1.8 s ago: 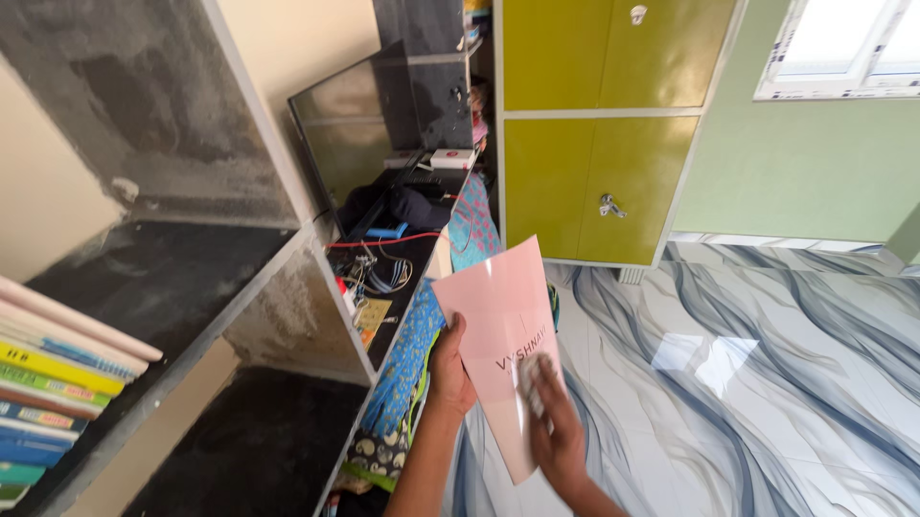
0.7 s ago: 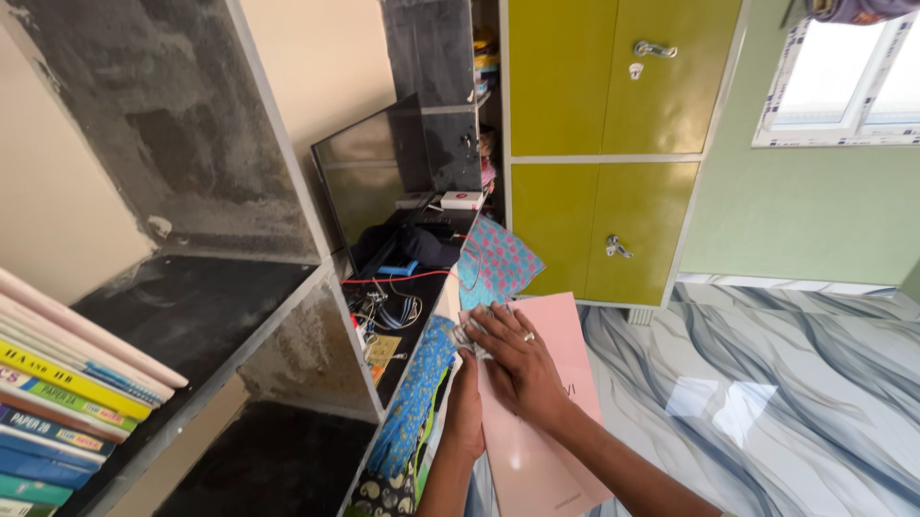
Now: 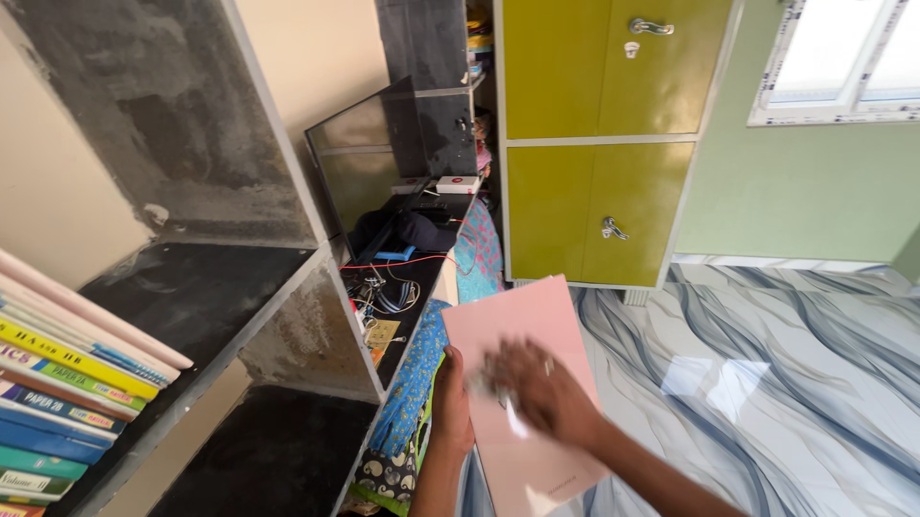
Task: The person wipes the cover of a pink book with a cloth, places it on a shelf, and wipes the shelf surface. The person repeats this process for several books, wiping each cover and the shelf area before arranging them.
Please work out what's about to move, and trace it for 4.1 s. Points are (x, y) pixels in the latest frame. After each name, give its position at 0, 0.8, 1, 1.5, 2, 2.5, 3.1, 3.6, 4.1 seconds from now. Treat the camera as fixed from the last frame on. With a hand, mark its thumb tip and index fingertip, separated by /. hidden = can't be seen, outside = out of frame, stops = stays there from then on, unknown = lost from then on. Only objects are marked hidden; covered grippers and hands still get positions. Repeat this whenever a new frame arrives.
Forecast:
pink Vyshnavi book: (523, 391) (498, 389) (511, 357) (485, 311) (467, 353) (446, 398) (406, 375) (318, 455) outside
striped beige cloth: (492, 381) (578, 411) (594, 367) (553, 356) (568, 386) (536, 415) (476, 373) (382, 408) (302, 488)
left hand: (446, 349)/(466, 337) (416, 347)/(438, 332) (481, 356)/(471, 337) (470, 328)/(459, 314) (433, 365)/(436, 356) (399, 407)/(390, 374) (365, 433)/(354, 412) outside outside
right hand: (519, 400)/(493, 374) (575, 425)/(574, 411) (591, 383)/(593, 367) (561, 389)/(552, 361) (572, 368)/(567, 362) (505, 416)/(503, 406) (449, 382)/(443, 381) (372, 435)/(357, 433) outside

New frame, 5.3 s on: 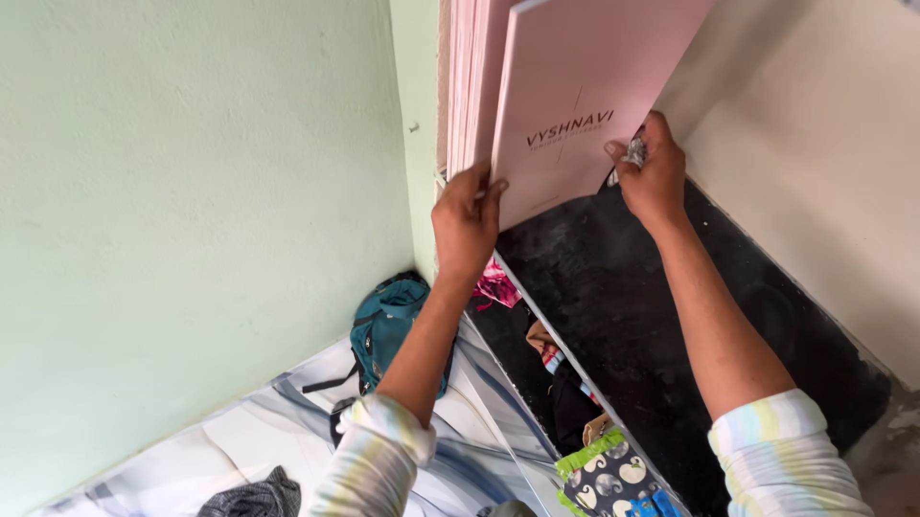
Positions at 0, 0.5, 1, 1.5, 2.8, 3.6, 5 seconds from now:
pink Vyshnavi book: (582, 101) (556, 112) (551, 112) (557, 121) (542, 91) stops
striped beige cloth: (632, 152) (621, 120) (599, 174) (596, 169) (658, 220) (623, 369) (655, 226)
left hand: (497, 183)/(484, 166) (493, 157)/(478, 137) (494, 199)/(470, 176) (495, 212)/(467, 183) (500, 228)/(454, 184) (521, 245)/(513, 235) (529, 209)/(542, 190)
right hand: (609, 143)/(626, 118) (603, 113)/(632, 65) (578, 180)/(599, 122) (579, 176)/(586, 130) (675, 228)/(678, 205) (621, 399)/(647, 370) (642, 233)/(658, 214)

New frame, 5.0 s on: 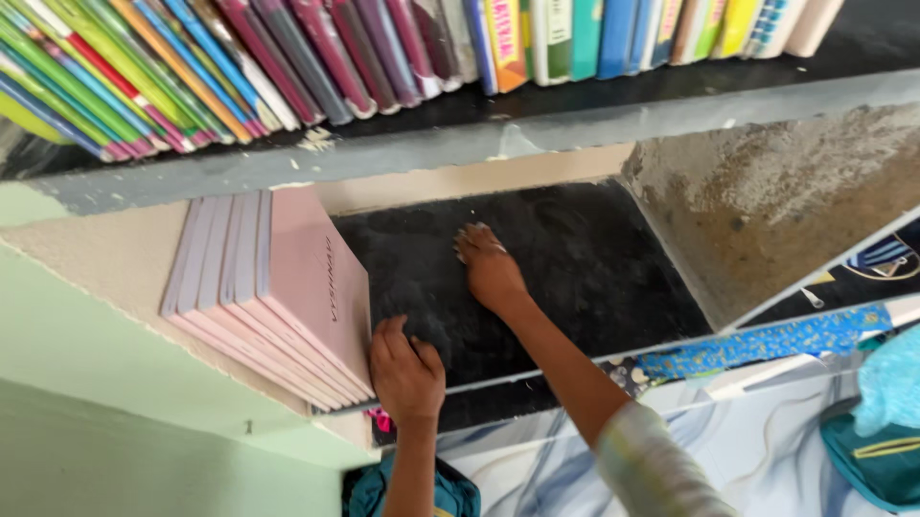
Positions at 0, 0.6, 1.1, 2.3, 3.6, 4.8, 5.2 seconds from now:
striped beige cloth: (464, 244) (613, 181) (661, 270) (556, 202) (563, 415) (541, 422) (541, 422)
left hand: (413, 340)/(400, 319) (418, 332)/(416, 318) (429, 328)/(423, 316) (473, 330)/(419, 290) (449, 324)/(420, 294) unknown
right hand: (466, 256)/(455, 237) (608, 189)/(609, 176) (669, 276)/(671, 277) (554, 209)/(554, 211) (587, 368)/(579, 364) (567, 482)/(563, 460) (548, 462)/(547, 436)

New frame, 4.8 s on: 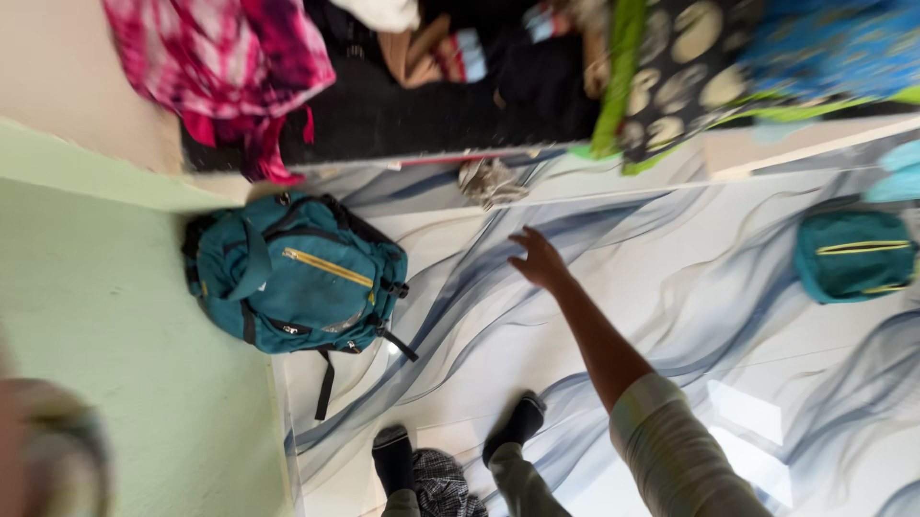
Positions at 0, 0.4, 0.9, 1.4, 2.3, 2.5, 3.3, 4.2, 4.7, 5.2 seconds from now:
striped beige cloth: (490, 182) (490, 182) (520, 212) (650, 431) outside outside outside outside outside outside
right hand: (509, 261)/(511, 236) (491, 236)/(497, 208) (550, 217)/(550, 212) (721, 360)/(716, 300) outside outside outside outside outside outside

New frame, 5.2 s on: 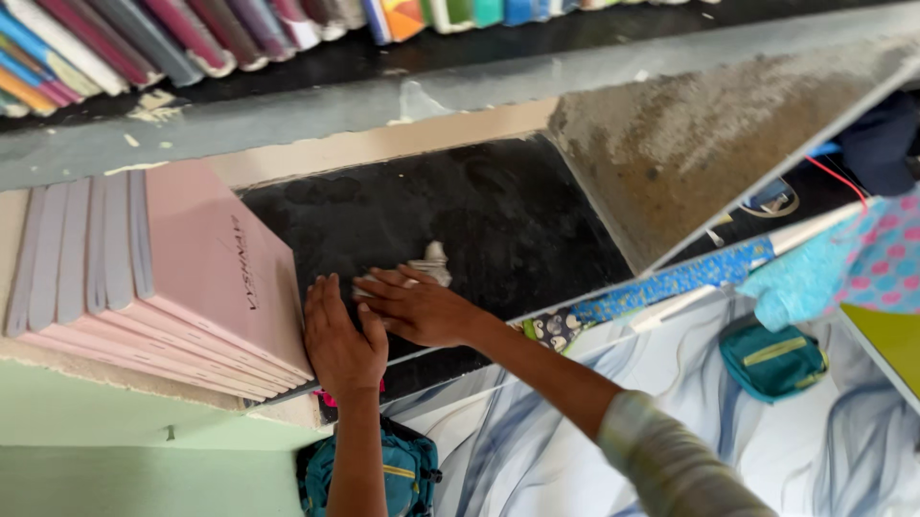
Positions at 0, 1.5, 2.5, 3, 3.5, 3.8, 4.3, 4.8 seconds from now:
striped beige cloth: (427, 267) (639, 373) (599, 252) (423, 327) (566, 386) (609, 411) (548, 509) outside
left hand: (362, 303)/(333, 274) (357, 299)/(342, 282) (360, 302)/(345, 284) (367, 313)/(333, 286) (364, 310)/(336, 286) (375, 348)/(353, 330) outside/(497, 477) outside
right hand: (383, 324)/(361, 294) (634, 308)/(625, 302) (579, 269)/(594, 240) (428, 367)/(419, 326) (601, 362)/(566, 360) (635, 372)/(595, 369) (558, 453)/(525, 433) (528, 484)/(485, 444)

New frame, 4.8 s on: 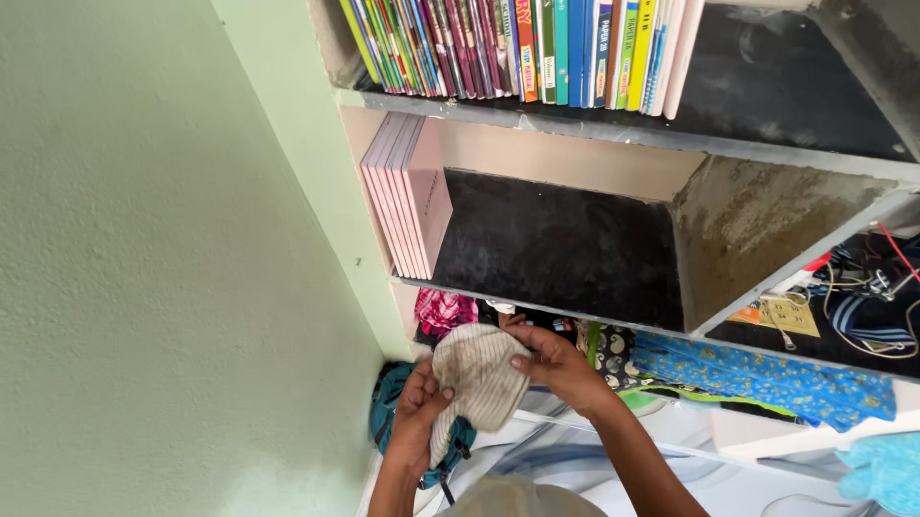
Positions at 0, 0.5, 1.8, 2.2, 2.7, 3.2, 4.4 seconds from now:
striped beige cloth: (479, 378) (460, 347) (548, 392) (551, 399) (525, 396) (525, 349) (501, 393)
left hand: (451, 397)/(443, 360) (426, 368)/(414, 307) (482, 403)/(474, 357) (508, 415)/(494, 364) (467, 374)/(470, 359) (460, 282)/(466, 281) (450, 333)/(452, 308)
right hand: (513, 361)/(501, 334) (487, 344)/(483, 330) (592, 369)/(597, 339) (601, 374)/(594, 353) (602, 375)/(607, 364) (619, 315)/(620, 318) (547, 389)/(537, 361)

